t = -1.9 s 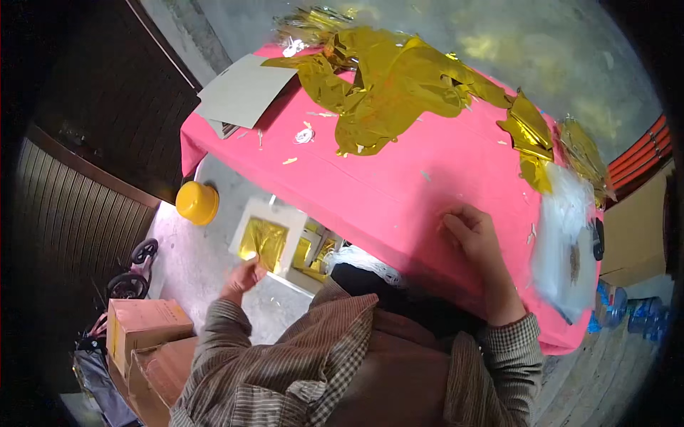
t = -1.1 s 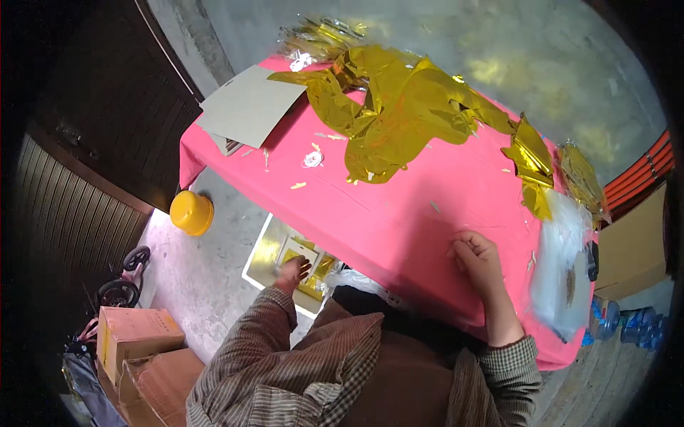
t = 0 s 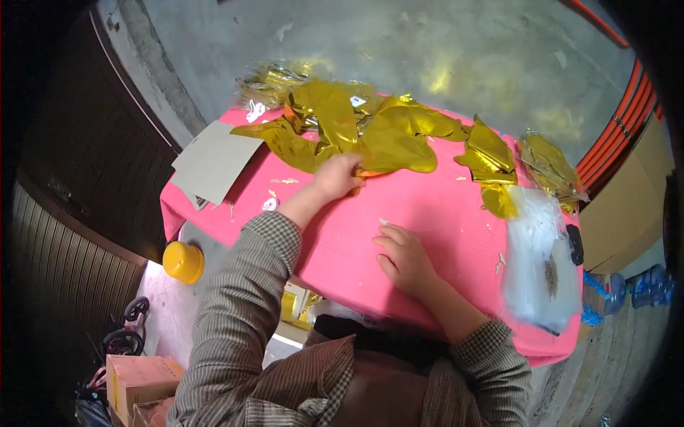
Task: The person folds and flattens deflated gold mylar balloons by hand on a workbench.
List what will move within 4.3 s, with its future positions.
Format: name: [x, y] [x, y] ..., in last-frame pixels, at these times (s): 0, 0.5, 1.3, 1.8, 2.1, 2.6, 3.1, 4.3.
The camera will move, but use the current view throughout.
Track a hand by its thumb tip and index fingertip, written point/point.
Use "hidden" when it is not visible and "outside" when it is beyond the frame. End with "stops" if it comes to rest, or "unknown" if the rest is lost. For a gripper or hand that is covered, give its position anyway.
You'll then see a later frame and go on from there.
gold foil balloon with rounded lobes: [393, 149] [383, 163] [363, 170] stops
gold letter A foil balloon: [291, 145] [291, 145] [291, 145] [291, 145] [296, 142] [313, 124] [401, 133] [387, 208]
gold letter A foil balloon: [326, 117] [326, 117] [326, 117] [326, 117] [320, 124] [314, 116] [401, 127] [406, 200]
left hand: [358, 189]/[353, 177] [331, 207]/[329, 185] [238, 169]/[226, 155] [250, 163]/[242, 149] [307, 176]/[310, 165] [288, 120]/[285, 122] [355, 109]/[354, 101] [403, 277]/[407, 265]
right hand: [380, 257]/[377, 240] [380, 258]/[376, 240] [383, 256]/[378, 241] [384, 258]/[379, 241] [385, 257]/[380, 241] [382, 255]/[378, 239] [411, 213]/[419, 190] [457, 272]/[450, 273]

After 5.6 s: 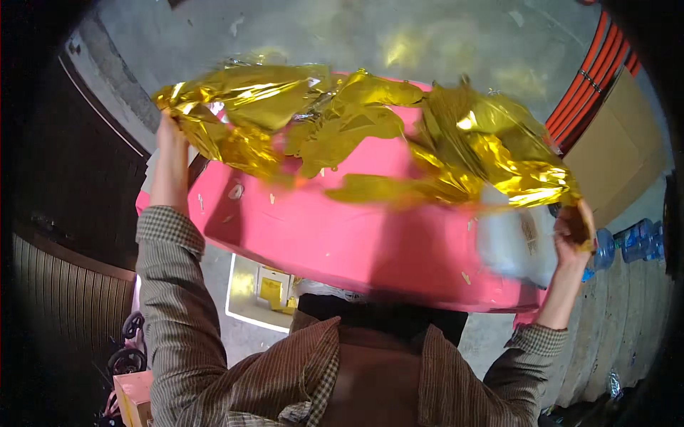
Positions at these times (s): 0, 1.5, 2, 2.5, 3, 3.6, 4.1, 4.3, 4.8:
gold letter A foil balloon: [237, 115] [391, 225] [386, 202] [393, 196] [398, 197] [381, 209] [381, 209] [381, 209] [374, 190]
gold letter A foil balloon: [481, 155] [533, 116] [513, 130] [511, 141] [510, 145] [494, 148] [440, 117] [307, 87] [248, 84]
left hand: [186, 98]/[193, 92] [323, 216]/[313, 203] [347, 157]/[338, 144] [326, 197]/[315, 178] [339, 176]/[328, 168] [398, 214]/[392, 155] [339, 87]/[348, 82] [250, 12]/[256, 14] [280, 40]/[278, 33]
right hand: [584, 208]/[580, 205] [619, 154]/[612, 141] [581, 141]/[569, 122] [563, 149]/[553, 132] [563, 152]/[554, 138] [558, 144]/[550, 132] [570, 148]/[557, 131] [465, 159]/[465, 154] [415, 213]/[415, 201]

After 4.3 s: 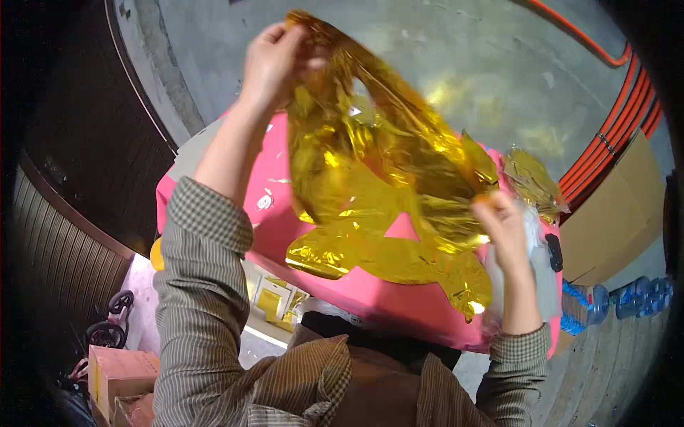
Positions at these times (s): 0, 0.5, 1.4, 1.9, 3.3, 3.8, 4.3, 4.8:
gold foil balloon with rounded lobes: [371, 163] [371, 163] [371, 163] [378, 162] [350, 114] [412, 229] [403, 247] [400, 245]
gold letter A foil balloon: [387, 246] [387, 225] [383, 225] [395, 225] [395, 234] [355, 234] [336, 232] [339, 254]
gold letter A foil balloon: [379, 133] [283, 101] [299, 153] [297, 168] stops
left hand: [298, 27]/[303, 29] [313, 60]/[313, 51] [299, 163]/[301, 148] [340, 179]/[338, 176] [302, 56]/[309, 55] [389, 301]/[400, 294] [357, 292]/[363, 277] [328, 258]/[324, 217]
right hand: [477, 206]/[478, 201] [421, 250]/[422, 238] [415, 261]/[416, 245] [416, 260]/[420, 245] [428, 214]/[425, 196] [408, 204]/[409, 206] [425, 217]/[433, 226] [429, 228]/[432, 224]

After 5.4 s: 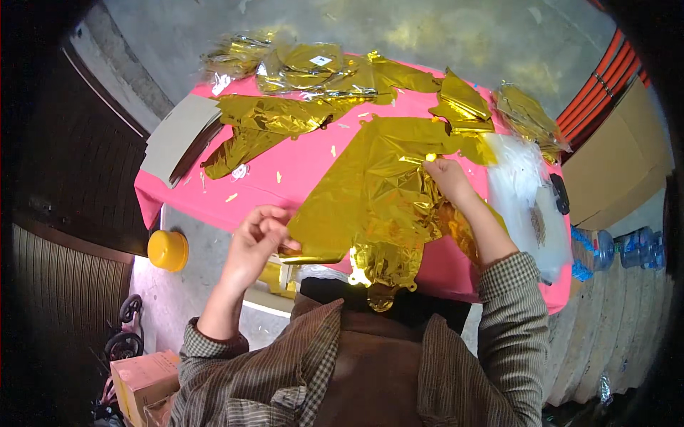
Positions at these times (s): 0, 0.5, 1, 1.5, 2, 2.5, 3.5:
left hand: [286, 230]/[286, 217] [302, 252]/[300, 248] [307, 214]/[303, 217] [375, 162]/[363, 148] [378, 162]/[358, 168] [373, 158]/[353, 167] [361, 152]/[344, 164]

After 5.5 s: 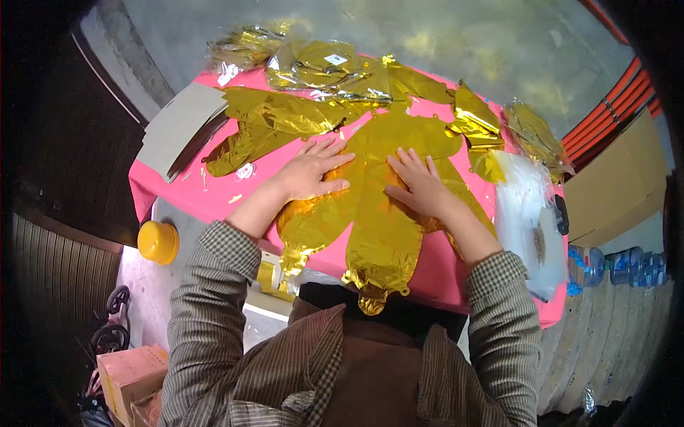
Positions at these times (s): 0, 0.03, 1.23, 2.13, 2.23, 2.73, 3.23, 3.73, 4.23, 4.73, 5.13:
gold foil balloon with rounded lobes: [387, 197] [389, 198] [380, 195] [388, 199] [390, 197] [392, 194] [392, 191] [396, 195] [368, 282] stops
gold letter A foil balloon: [323, 213] [324, 213] [317, 220] [451, 199] [447, 219] [453, 213] [451, 205] [458, 208] [475, 216] stops
gold foil balloon with red valve: [474, 117] [474, 117] [474, 117] [474, 117] [474, 117] [476, 115] [507, 91] [516, 110] [523, 150] [457, 149] [431, 139]
left hand: [344, 187]/[350, 155] [344, 188]/[351, 156] [343, 192]/[348, 159] [382, 153]/[385, 146] [382, 155]/[386, 147] [383, 159]/[385, 151] [385, 158]/[384, 148] [396, 155]/[391, 135] [466, 122]/[456, 86] [444, 99]/[443, 104] [392, 98]/[398, 107]

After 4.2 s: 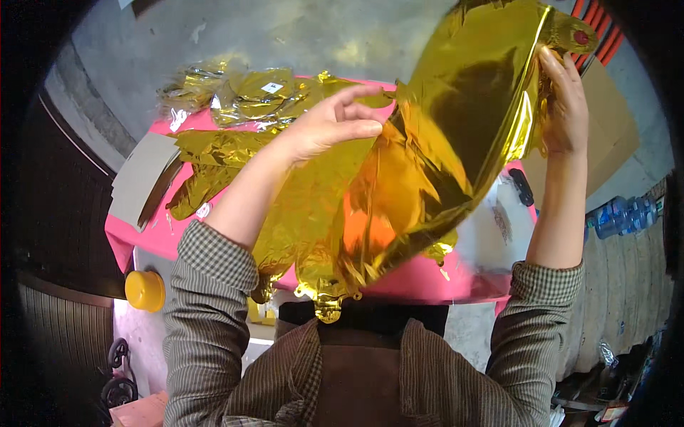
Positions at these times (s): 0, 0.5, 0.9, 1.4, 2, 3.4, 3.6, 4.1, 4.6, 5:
gold foil balloon with red valve: [454, 133] [382, 151] [358, 148] [328, 159] [336, 196] [337, 197] [338, 197] [337, 196] [337, 189] [339, 186]
left hand: [378, 124]/[373, 90] [353, 108]/[357, 112] [309, 120]/[319, 125] [303, 153]/[305, 156] [319, 189]/[312, 192] unknown
right hand: [550, 58]/[537, 40] [463, 105]/[451, 95] [443, 99]/[437, 100] [423, 102]/[426, 107] [400, 132]/[401, 129] [401, 185]/[404, 181] [413, 182]/[417, 180] [440, 256]/[438, 252] [404, 140]/[414, 140] [408, 132]/[419, 133]

